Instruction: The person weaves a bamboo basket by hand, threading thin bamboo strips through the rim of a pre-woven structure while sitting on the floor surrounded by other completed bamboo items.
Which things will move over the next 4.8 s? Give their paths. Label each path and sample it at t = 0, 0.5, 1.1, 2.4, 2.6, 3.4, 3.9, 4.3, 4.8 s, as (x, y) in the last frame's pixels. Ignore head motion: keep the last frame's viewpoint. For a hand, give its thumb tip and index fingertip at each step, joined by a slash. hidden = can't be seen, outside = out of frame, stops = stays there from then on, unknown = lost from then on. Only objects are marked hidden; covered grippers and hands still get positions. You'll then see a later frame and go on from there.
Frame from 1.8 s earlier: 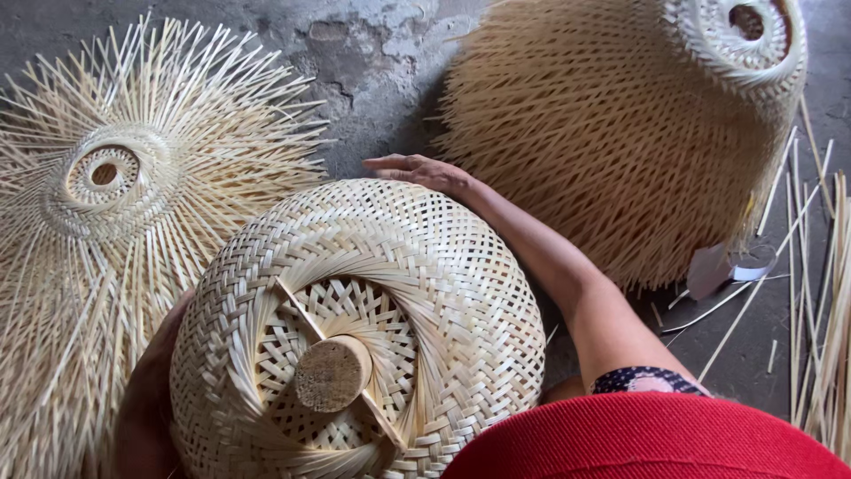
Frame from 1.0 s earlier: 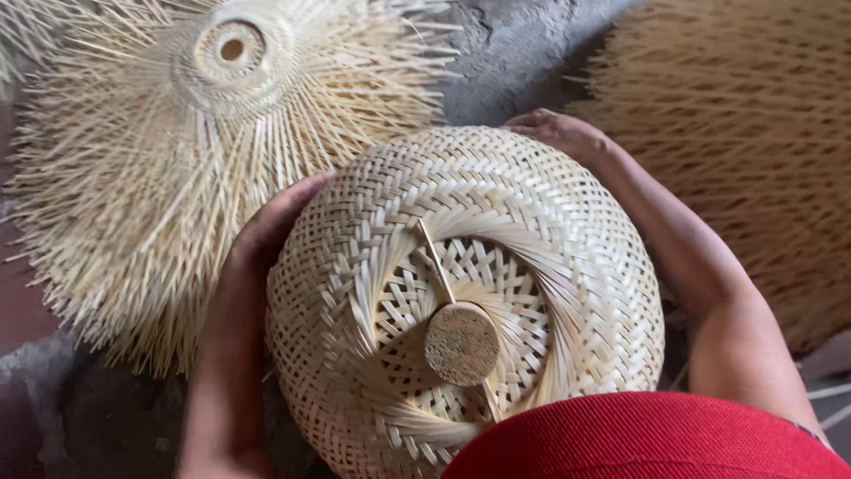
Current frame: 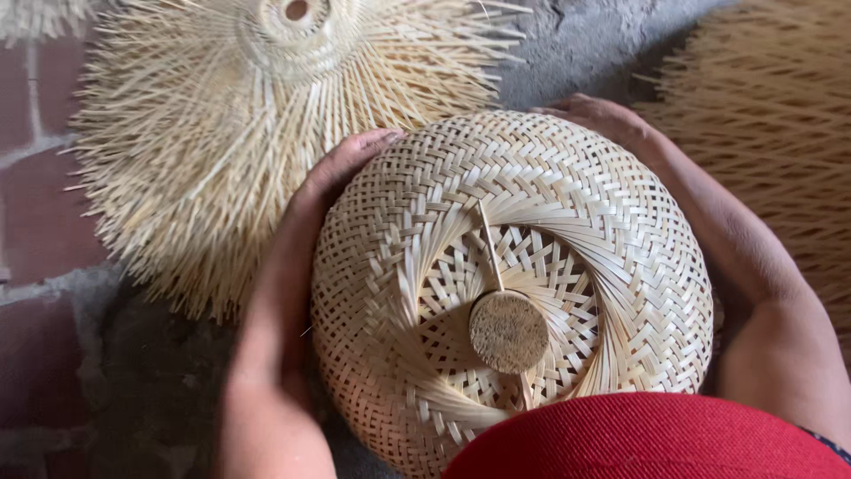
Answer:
round woven bamboo basket: (512, 293) (528, 231) (520, 249) (553, 235) (557, 232) (527, 216) (506, 291) (501, 319) (512, 325)
left hand: (395, 137)/(402, 135) (342, 301)/(335, 260) (328, 179)/(349, 164) (384, 105)/(408, 112) (390, 106)/(414, 122) (332, 258)/(357, 240) (315, 290)/(347, 266) (292, 350)/(306, 306) (315, 358)/(338, 322)
right hand: (552, 137)/(529, 109) (653, 134)/(642, 92) (685, 87)/(671, 71) (663, 73)/(645, 54) (662, 71)/(655, 57) (708, 163)/(694, 158) (612, 237)/(605, 229) (661, 275)/(648, 264) (699, 283)/(672, 266)

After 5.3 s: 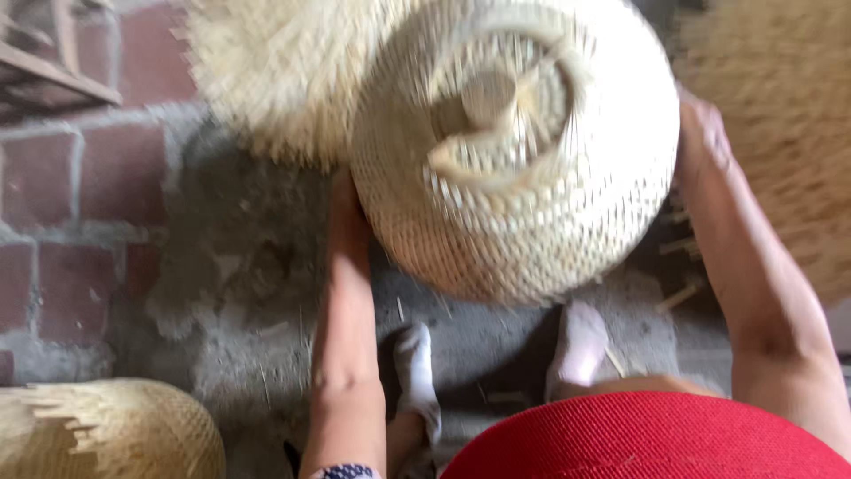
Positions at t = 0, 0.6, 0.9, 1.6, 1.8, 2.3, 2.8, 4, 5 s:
round woven bamboo basket: (515, 146) (503, 135) (510, 162) (580, 304) (569, 304) (579, 317) (570, 388) (560, 401) (562, 391)
left hand: (356, 156)/(369, 141) (260, 227)/(251, 202) (270, 320)/(247, 286) (389, 378)/(365, 345) (400, 387)/(376, 352) (403, 390)/(382, 369) (597, 473)/(543, 455) outside (608, 466)/(550, 443)
right hand: (637, 103)/(640, 88) (676, 59)/(683, 42) (660, 62)/(661, 52) (645, 197)/(642, 192) (651, 210)/(649, 206) (714, 181)/(712, 176) (607, 405)/(593, 407) (605, 388)/(595, 394) (588, 359)/(577, 352)

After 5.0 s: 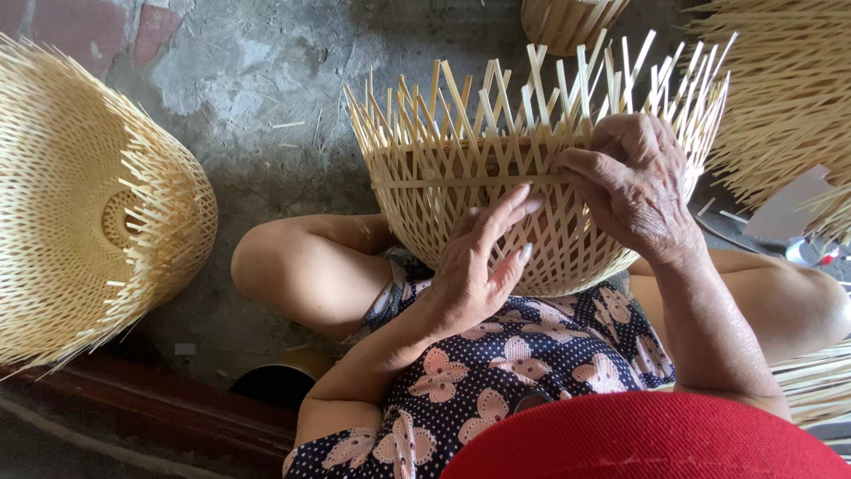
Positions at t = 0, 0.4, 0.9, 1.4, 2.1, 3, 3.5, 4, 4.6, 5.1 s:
round woven bamboo basket: (535, 180) (536, 181) (525, 181) (521, 175) (558, 138) (552, 146) (555, 149) (573, 158) (518, 180) (518, 180)
long thin bamboo strip: hidden hidden hidden hidden hidden (704, 364) (802, 354) (761, 307) (680, 215) (640, 242)
left hand: (531, 253)/(517, 193) (533, 249)/(524, 190) (505, 225)/(493, 179) (482, 220)/(476, 190) (465, 193)/(457, 164) (462, 198)/(453, 169) (464, 197)/(463, 179) (566, 276)/(592, 237) (516, 272)/(530, 260) (474, 194)/(473, 192)
right hand: (563, 173)/(563, 159) (642, 141)/(638, 146) (632, 166)/(620, 167) (664, 163)/(652, 155) (753, 335)/(747, 334) (698, 366)/(700, 368) (801, 345)/(802, 341) (765, 274)/(718, 270) (610, 293)/(601, 289) (596, 238)/(598, 238)

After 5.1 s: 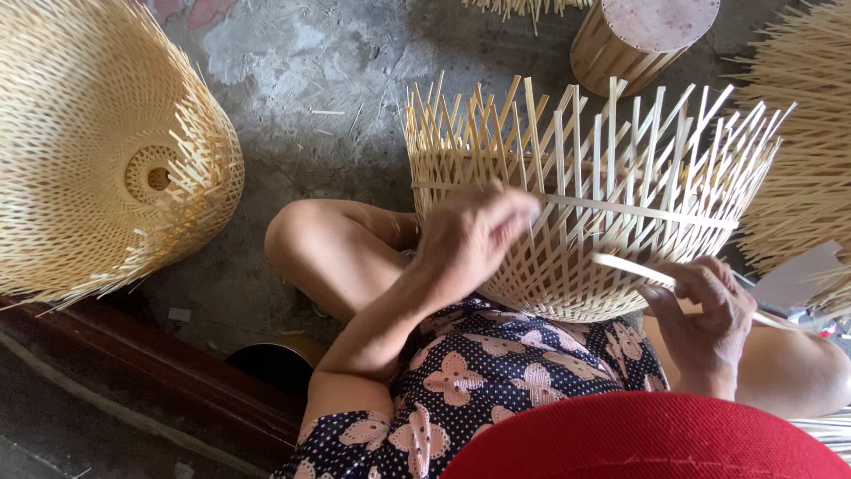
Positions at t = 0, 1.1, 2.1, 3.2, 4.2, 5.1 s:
round woven bamboo basket: (582, 210) (587, 206) (606, 201) (613, 202) stops
long thin bamboo strip: (691, 289) (680, 259) (698, 260) (687, 262) (681, 258) (661, 183)
left hand: (535, 217)/(534, 215) (576, 160)/(580, 144) (589, 164)/(592, 153) (598, 165)/(603, 154) (610, 171)/(618, 149) (625, 187)/(635, 152)
right hand: (645, 278)/(648, 279) (652, 245)/(658, 248) (670, 235)/(672, 246) (660, 236)/(660, 247) (655, 230)/(661, 232) (638, 177)/(647, 155)

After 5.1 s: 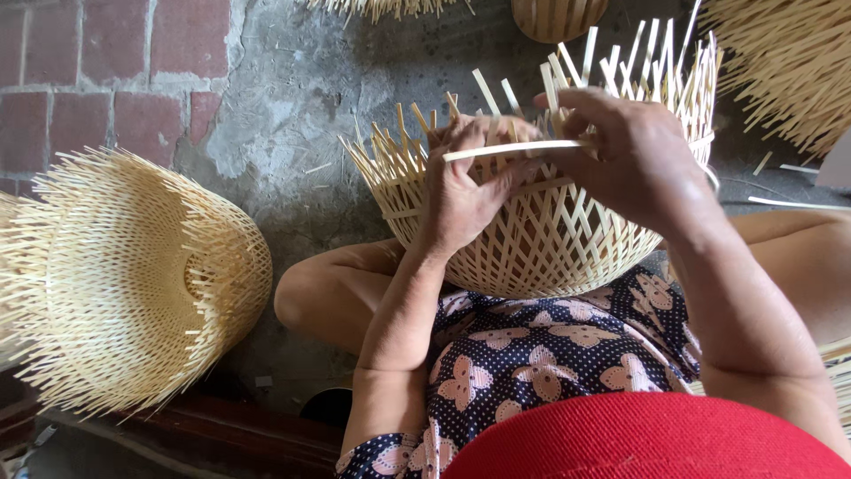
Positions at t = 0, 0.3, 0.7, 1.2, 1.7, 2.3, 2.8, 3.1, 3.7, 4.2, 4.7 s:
round woven bamboo basket: (535, 180) (534, 183) (539, 182) (544, 184) (544, 187) (542, 188) (549, 184) (540, 189) (527, 192) (519, 197) (509, 199)
long thin bamboo strip: (578, 144) (591, 143) (593, 149) (595, 151) (594, 155) (614, 145) (624, 135) (601, 131) (658, 71) (626, 106) (580, 152)
left hand: (539, 163)/(526, 131) (534, 158)/(530, 137) (528, 152)/(524, 145) (524, 154)/(520, 124) (545, 151)/(524, 93) (559, 159)/(549, 101) (558, 166)/(557, 142) (561, 158)/(555, 100) (569, 170)/(574, 171) (573, 155)/(562, 121) (451, 185)/(428, 161)
right hand: (552, 146)/(552, 121) (561, 152)/(573, 154) (559, 156)/(568, 154) (562, 158)/(567, 147) (560, 164)/(581, 162) (617, 156)/(609, 142) (583, 146)/(588, 114) (584, 156)/(597, 150) (645, 90)/(643, 74) (583, 167)/(589, 147) (599, 151)/(609, 145)

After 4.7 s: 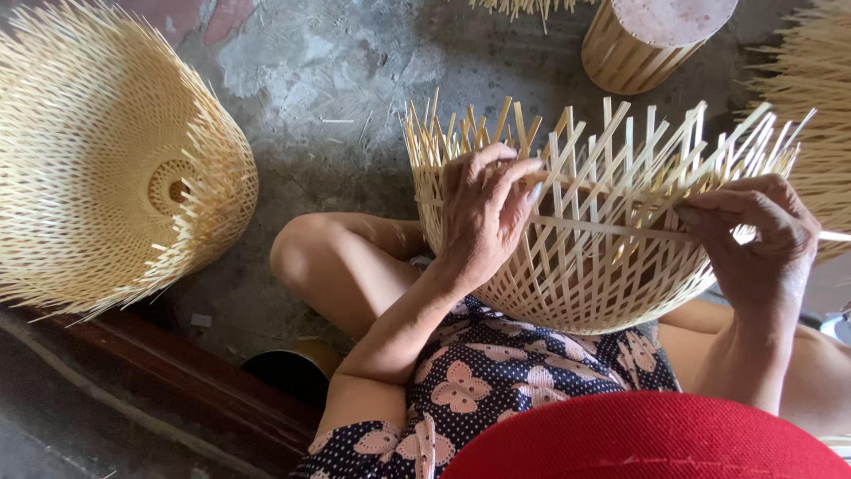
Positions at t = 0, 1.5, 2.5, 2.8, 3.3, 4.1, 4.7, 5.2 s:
round woven bamboo basket: (585, 224) (627, 224) (635, 225) (627, 227) (629, 218) (594, 208) (626, 206) (620, 202)
long thin bamboo strip: (678, 204) (823, 211) (842, 214) (821, 234) (840, 219) (799, 201) (811, 227) (788, 186)
left hand: (535, 191)/(530, 160) (633, 214)/(646, 189) (650, 232)/(673, 197) (656, 214)/(678, 168) (671, 224)/(670, 197) (658, 208)/(651, 182) (663, 213)/(670, 183) (652, 196)/(687, 153)
right hand: (681, 209)/(696, 207) (674, 211)/(695, 170) (723, 200)/(741, 191) (711, 202)/(736, 200) (702, 188)/(718, 172) (729, 186)/(748, 185) (726, 186)/(717, 172) (741, 214)/(775, 192)

